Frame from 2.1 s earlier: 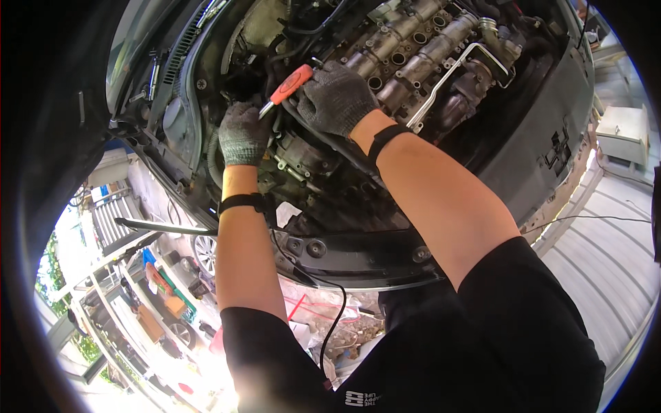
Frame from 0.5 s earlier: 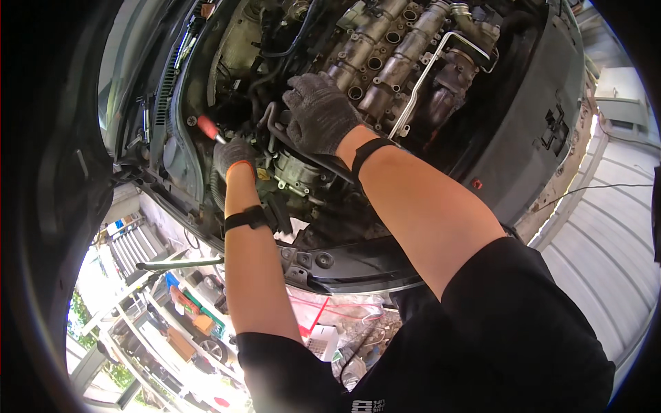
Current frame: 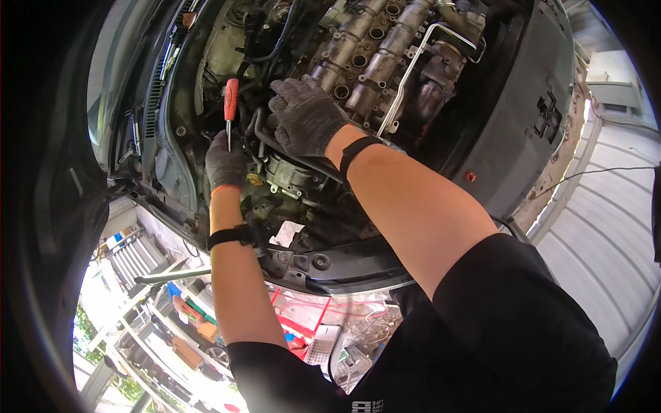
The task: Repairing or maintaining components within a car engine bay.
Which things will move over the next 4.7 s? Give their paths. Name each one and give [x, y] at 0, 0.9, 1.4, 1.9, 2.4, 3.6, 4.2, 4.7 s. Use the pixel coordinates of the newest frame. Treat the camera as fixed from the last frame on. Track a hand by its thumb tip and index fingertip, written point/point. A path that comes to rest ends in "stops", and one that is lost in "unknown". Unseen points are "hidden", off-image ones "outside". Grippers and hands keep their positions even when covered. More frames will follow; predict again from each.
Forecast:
ratchet wrench with red handle: [229, 120] [255, 133] [206, 145] [225, 126] [215, 132] [219, 133] [226, 126] [244, 114]
left hand: [232, 138]/[226, 134] [238, 146]/[237, 133] [232, 146]/[231, 141] [232, 149]/[229, 145] [234, 148]/[230, 139] [241, 148]/[236, 138] [241, 139]/[237, 137] [254, 137]/[245, 138]
right hand: [276, 127]/[275, 102] [276, 128]/[278, 107] [279, 130]/[282, 109] [272, 133]/[278, 113] [278, 129]/[282, 109] [286, 126]/[287, 103] stops

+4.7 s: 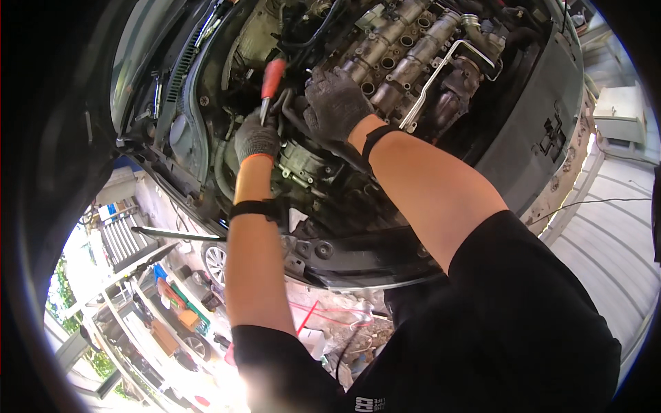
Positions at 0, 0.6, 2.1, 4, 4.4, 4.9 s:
ratchet wrench with red handle: [266, 98] [273, 117] [248, 109] [267, 100] [232, 118] [275, 127]
left hand: [273, 121]/[263, 122] [262, 130]/[260, 123] [262, 133]/[253, 129] [264, 130]/[257, 126] [257, 137]/[245, 141] [272, 135]/[260, 138]
right hand: [304, 109]/[313, 95] [304, 110]/[311, 93] [306, 110]/[312, 97] [303, 115]/[310, 100] [298, 113]/[299, 84] [292, 117]/[298, 73]

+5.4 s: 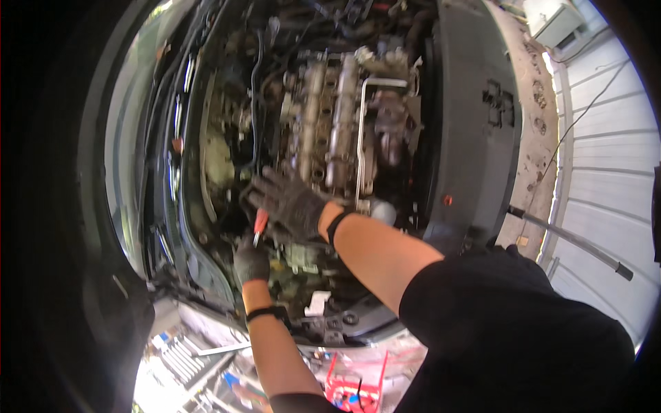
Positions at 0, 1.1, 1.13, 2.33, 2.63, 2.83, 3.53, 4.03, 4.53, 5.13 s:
ratchet wrench with red handle: [258, 232] [246, 229] [260, 226] [259, 229] [260, 228] [239, 232] [234, 234] [232, 236] [242, 231] [233, 236]
left hand: [262, 232]/[252, 233] [250, 241]/[246, 245] [253, 239]/[248, 242] [260, 236]/[252, 232] [261, 238]/[253, 230] [257, 240]/[253, 241] [248, 235]/[243, 241] [246, 234]/[249, 248] [253, 244]/[252, 243] [243, 239]/[244, 250]

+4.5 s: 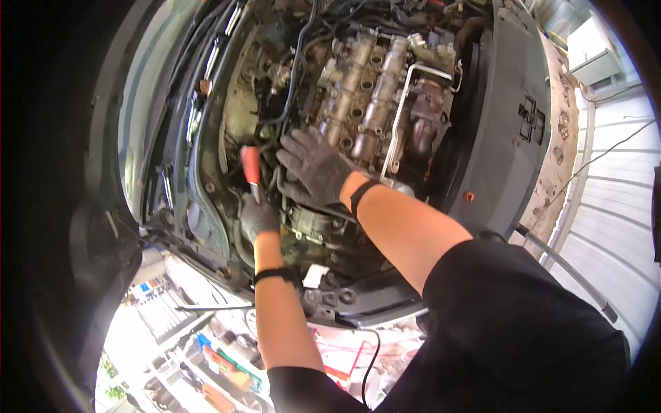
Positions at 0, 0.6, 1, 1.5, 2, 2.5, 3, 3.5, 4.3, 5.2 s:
ratchet wrench with red handle: [254, 184] [243, 188] [250, 177] [260, 170] [266, 178] [222, 203] [289, 177] [303, 162] [260, 170] [296, 201]
left hand: [262, 200]/[261, 199] [253, 193]/[251, 205] [262, 179]/[260, 189] [267, 183]/[260, 196] [272, 189]/[265, 192] [246, 199]/[243, 201] [281, 200]/[276, 196] [331, 207]/[303, 210] [364, 180]/[344, 182] [353, 181]/[336, 183]
right hand: [288, 188]/[282, 149] [283, 186]/[274, 148] [290, 181]/[283, 145] [292, 184]/[283, 149] [295, 179]/[290, 148] [277, 191]/[272, 156] [299, 170]/[285, 145] [312, 154]/[297, 133] [288, 208]/[287, 200] [290, 211]/[295, 197]

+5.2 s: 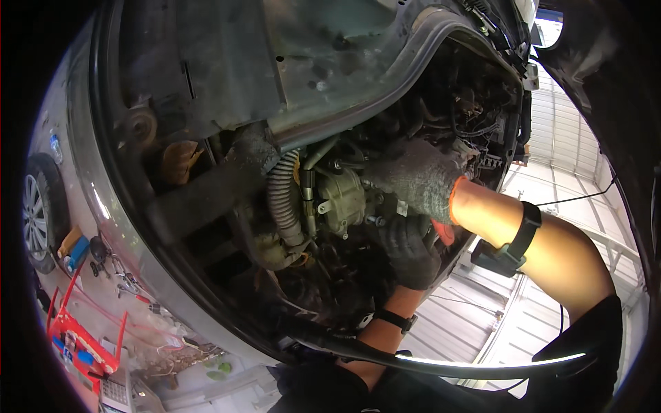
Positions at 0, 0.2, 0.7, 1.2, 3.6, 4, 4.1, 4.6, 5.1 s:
ratchet wrench with red handle: [429, 210] [418, 124] [441, 96] hidden hidden [435, 226] [434, 226] [429, 228] [425, 219]
left hand: [432, 230]/[417, 214] [430, 232]/[414, 215] [434, 244]/[412, 216] [328, 203]/[306, 199] [302, 320]/[302, 315] [311, 320]/[308, 313] [303, 321]/[301, 316] [310, 320]/[306, 314] [308, 320]/[300, 315]
right hand: [373, 187]/[377, 174] [400, 193]/[402, 188] [397, 168]/[410, 152] [455, 273]/[461, 268] [383, 247]/[381, 235] [392, 238]/[391, 227] [382, 234]/[383, 226] [382, 235]/[383, 225] [370, 227]/[377, 221]

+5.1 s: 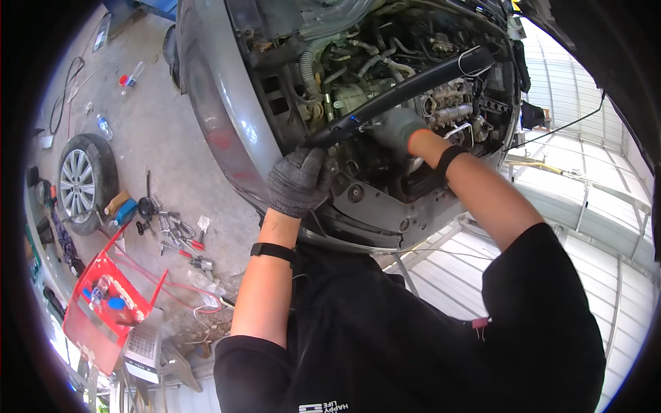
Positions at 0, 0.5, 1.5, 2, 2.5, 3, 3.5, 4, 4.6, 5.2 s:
ratchet wrench with red handle: [427, 127] [426, 125] [413, 147] [408, 160] [412, 161] [412, 160] [404, 165] [405, 166] [412, 141] [419, 115]
left hand: [329, 164]/[322, 152] [327, 164]/[325, 151] [333, 160]/[328, 151] [330, 161]/[324, 153] [342, 157]/[337, 146] [343, 156]/[339, 146] [334, 161]/[332, 153] [334, 162]/[329, 152] [329, 162]/[322, 153] [321, 160]/[322, 148]
right hand: [381, 130]/[388, 130] [385, 125]/[385, 122] [387, 124]/[388, 119] [384, 131]/[383, 126] [386, 121]/[382, 123] [394, 128]/[392, 127] [378, 129]/[377, 121] [388, 130]/[393, 128] [380, 126]/[384, 127] [382, 134]/[383, 128]

